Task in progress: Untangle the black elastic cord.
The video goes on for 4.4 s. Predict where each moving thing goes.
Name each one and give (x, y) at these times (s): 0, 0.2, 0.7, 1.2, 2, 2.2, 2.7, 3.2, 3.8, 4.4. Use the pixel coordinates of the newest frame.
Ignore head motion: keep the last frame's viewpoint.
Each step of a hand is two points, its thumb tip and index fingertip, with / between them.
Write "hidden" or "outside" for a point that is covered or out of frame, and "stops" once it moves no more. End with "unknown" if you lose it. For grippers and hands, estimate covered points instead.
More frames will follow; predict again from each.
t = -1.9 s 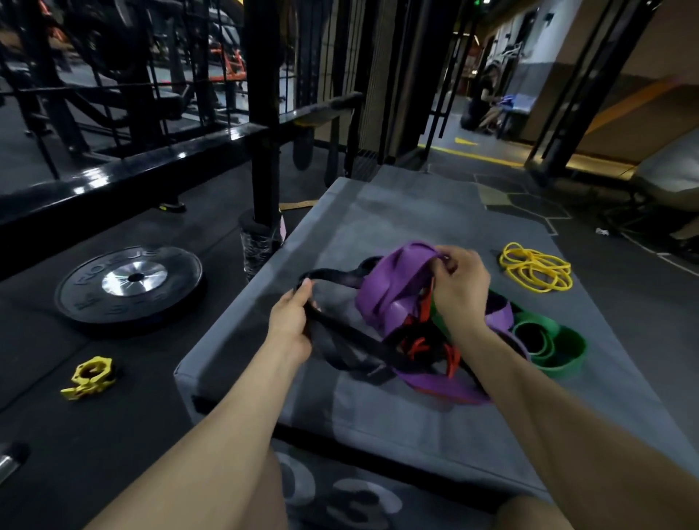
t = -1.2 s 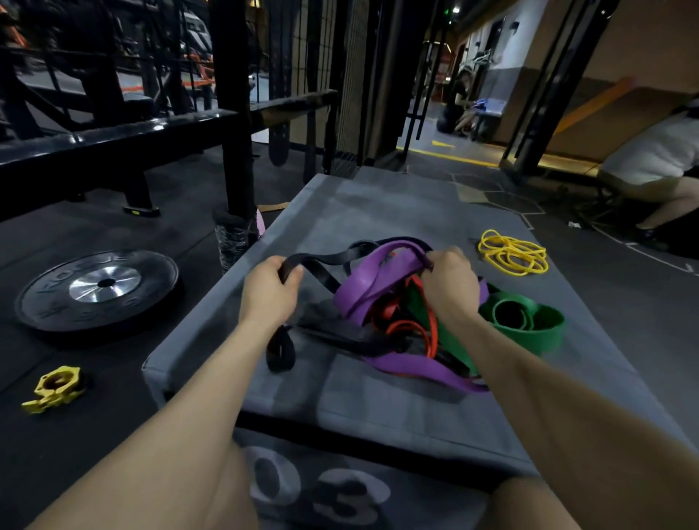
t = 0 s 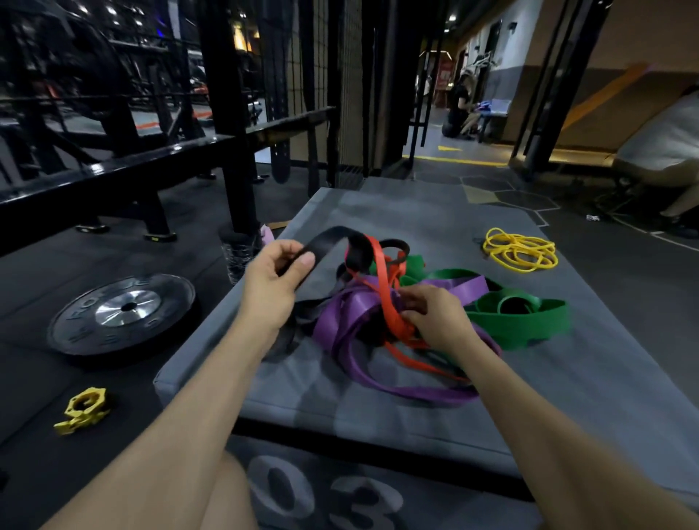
black elastic band: (322, 273) (309, 275) (294, 270) (335, 287) (335, 287) (311, 311) (353, 280) (347, 280) (336, 247) (353, 275)
purple elastic band: (366, 328) (363, 334) (363, 334) (363, 334) (363, 334) (363, 334) (363, 334) (392, 336) stops
red elastic band: (391, 301) (373, 304) (368, 310) (391, 313) (406, 326) (406, 330) (412, 325) (421, 318) (424, 333) (424, 333)
left hand: (311, 255)/(308, 252) (293, 261)/(294, 262) (273, 262)/(284, 245) (319, 270)/(315, 258) (366, 303)/(364, 305) (361, 308)/(360, 281) (379, 276)/(374, 280) (374, 164)/(377, 165) (323, 105)/(328, 112) (369, 190)/(344, 182)
right hand: (406, 315)/(396, 291) (392, 284)/(388, 286) (363, 294)/(368, 280) (407, 294)/(405, 277) (414, 336)/(408, 327) (418, 350)/(405, 343) (433, 332)/(418, 326) (456, 301)/(443, 300) (403, 214)/(406, 225) (426, 205)/(435, 224)

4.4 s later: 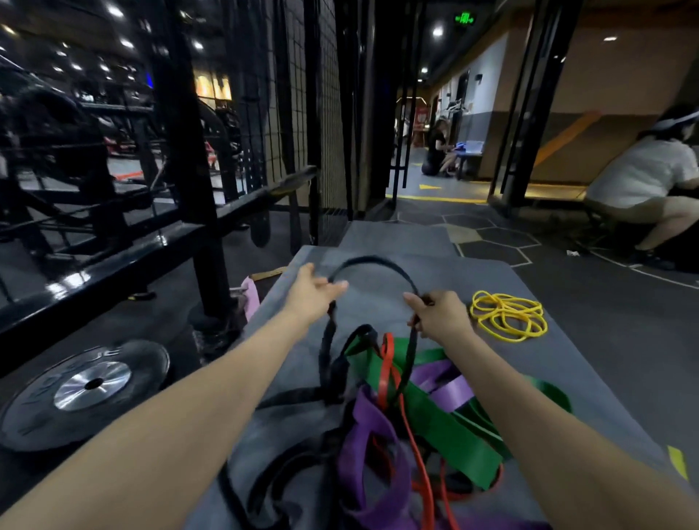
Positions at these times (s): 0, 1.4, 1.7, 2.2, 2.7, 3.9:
black elastic band: (330, 377) (260, 447) (272, 457) (268, 435) (262, 450) (302, 385)
purple elastic band: (380, 454) (380, 454) (380, 454) (380, 454) (373, 471) (405, 363)
red elastic band: (413, 426) (418, 457) (424, 495) (428, 494) (427, 501) (448, 415)
left hand: (344, 281)/(318, 268) (246, 299)/(244, 306) (268, 364)/(258, 327) (331, 460)/(321, 449) (304, 350)/(302, 350) (316, 286)/(313, 280)
right hand: (406, 294)/(416, 315) (372, 349)/(373, 364) (374, 376)/(369, 364) (405, 412)/(392, 402) (378, 366)/(377, 383) (462, 293)/(468, 279)

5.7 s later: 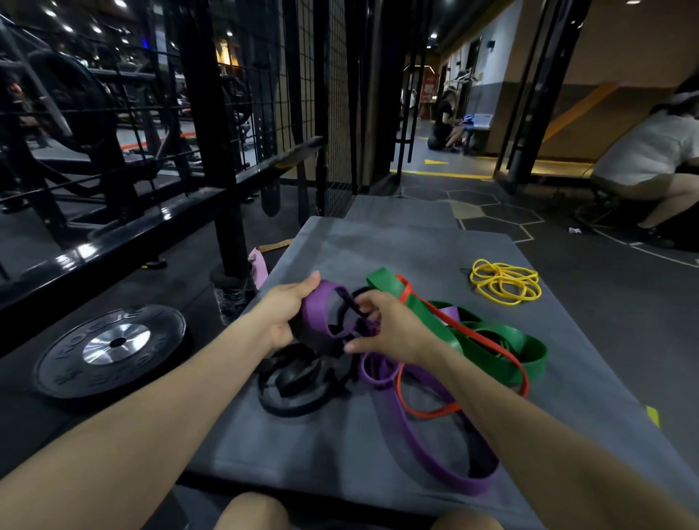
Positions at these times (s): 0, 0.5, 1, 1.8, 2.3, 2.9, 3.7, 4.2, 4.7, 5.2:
black elastic band: (306, 366) (294, 339) (312, 361) (318, 327) (336, 270) (308, 286) (298, 353) (297, 354) (279, 349) (305, 355)
purple elastic band: (377, 361) (410, 353) (410, 348) (405, 338) (396, 334) (382, 323) (393, 408) (387, 405) (380, 344) (416, 343)
left hand: (324, 272)/(332, 287) (271, 215)/(282, 220) (326, 323)/(324, 315) (329, 285)/(327, 282) (331, 196)/(340, 196) (317, 190)/(331, 179) (272, 321)/(296, 320) (259, 330)/(287, 329) (338, 271)/(318, 288) (342, 312)/(319, 299)
right hand: (343, 345)/(353, 305) (421, 284)/(436, 294) (431, 307)/(449, 302) (427, 313)/(442, 304) (376, 268)/(381, 243) (362, 269)/(381, 261) (394, 350)/(367, 347) (391, 366)/(371, 362) (382, 268)/(391, 276) (439, 256)/(447, 273)

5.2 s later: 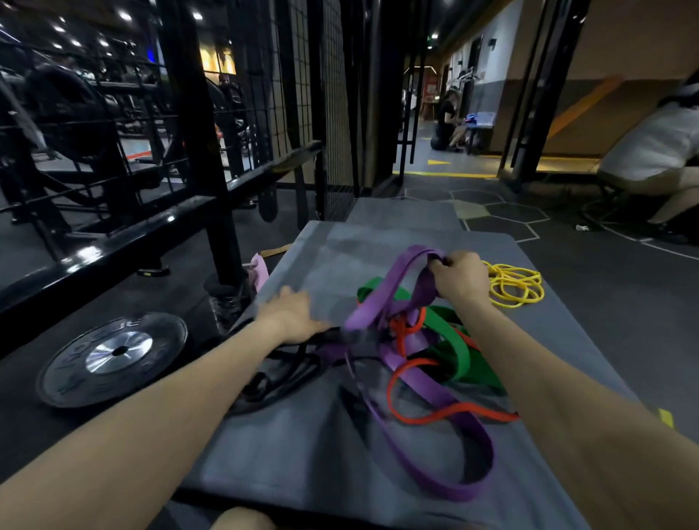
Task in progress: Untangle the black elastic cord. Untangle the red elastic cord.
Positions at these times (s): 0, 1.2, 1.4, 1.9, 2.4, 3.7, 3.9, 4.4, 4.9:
black elastic band: (289, 366) (316, 368) (316, 368) (316, 368) (316, 368) (260, 364) (255, 366) (242, 263) (309, 183)
purple elastic band: (410, 350) (394, 322) (405, 313) (394, 288) (426, 331) (383, 341) stops
left hand: (332, 319)/(310, 306) (409, 256)/(420, 266) (408, 299)/(415, 309) (428, 197)/(443, 200) (393, 303)/(402, 297) (257, 393)/(244, 352) (256, 391)/(244, 358) (240, 268)/(224, 236) (282, 166)/(269, 159)
right hand: (432, 259)/(440, 277) (419, 235)/(426, 243) (445, 218)/(453, 229) (391, 253)/(413, 254) (475, 310)/(476, 307) (280, 407)/(280, 336) (279, 396)/(283, 353) (260, 280)/(270, 271) (315, 185)/(325, 184)

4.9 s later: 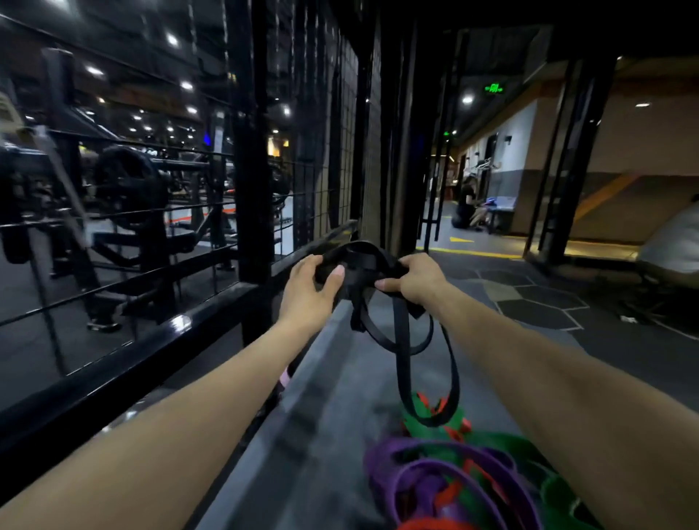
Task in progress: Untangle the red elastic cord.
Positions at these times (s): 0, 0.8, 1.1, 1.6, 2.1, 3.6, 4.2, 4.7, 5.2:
black elastic band: (369, 282) (451, 351) (458, 354) (489, 378) stops
purple elastic band: (442, 483) (442, 483) (442, 483) outside outside outside outside outside outside
red elastic band: (453, 481) (453, 481) (453, 481) (453, 481) (453, 481) outside (472, 508) outside outside
green elastic band: (513, 464) (513, 464) (513, 464) (513, 464) (513, 464) outside outside (570, 522) outside
left hand: (341, 263)/(323, 252) (419, 360)/(410, 347) (420, 359)/(413, 352) (448, 494)/(444, 480) outside (352, 521)/(368, 479) (436, 506)/(437, 450) outside outside
right hand: (373, 283)/(383, 281) (458, 368)/(463, 352) (475, 362)/(483, 360) (507, 469)/(516, 468) outside/(484, 514) outside/(497, 513) outside/(526, 486) outside/(575, 501) outside

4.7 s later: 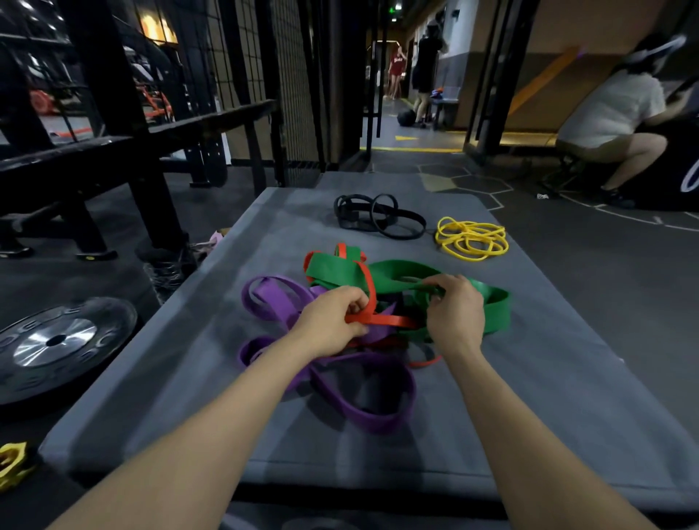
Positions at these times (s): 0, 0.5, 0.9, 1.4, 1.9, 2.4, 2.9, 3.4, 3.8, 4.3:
purple elastic band: (322, 350) (322, 350) (322, 350) (322, 350) (322, 350) (322, 350) (304, 342) (283, 231) (348, 231) (344, 317)
red elastic band: (369, 311) (378, 330) (368, 330) (406, 293) (420, 277) (404, 327) (456, 258) stops
green elastic band: (421, 290) (424, 293) (422, 295) (428, 282) (394, 238) (390, 283) (365, 240) (376, 148) (373, 173) (366, 242)
left hand: (366, 332)/(367, 313) (373, 354)/(400, 320) (319, 297)/(331, 287) (352, 302)/(332, 279) (285, 176)/(274, 180) (304, 242)/(297, 236) (296, 172)/(294, 159) outside (268, 38)/(264, 39) (257, 162)/(249, 182)
right hand: (445, 298)/(427, 277) (384, 296)/(381, 317) (374, 318)/(390, 314) (452, 248)/(451, 264) (476, 215)/(471, 234) (447, 264)/(477, 271) (362, 255)/(389, 249) (446, 110)/(442, 122) (453, 140)/(449, 158) (458, 215)/(454, 232)

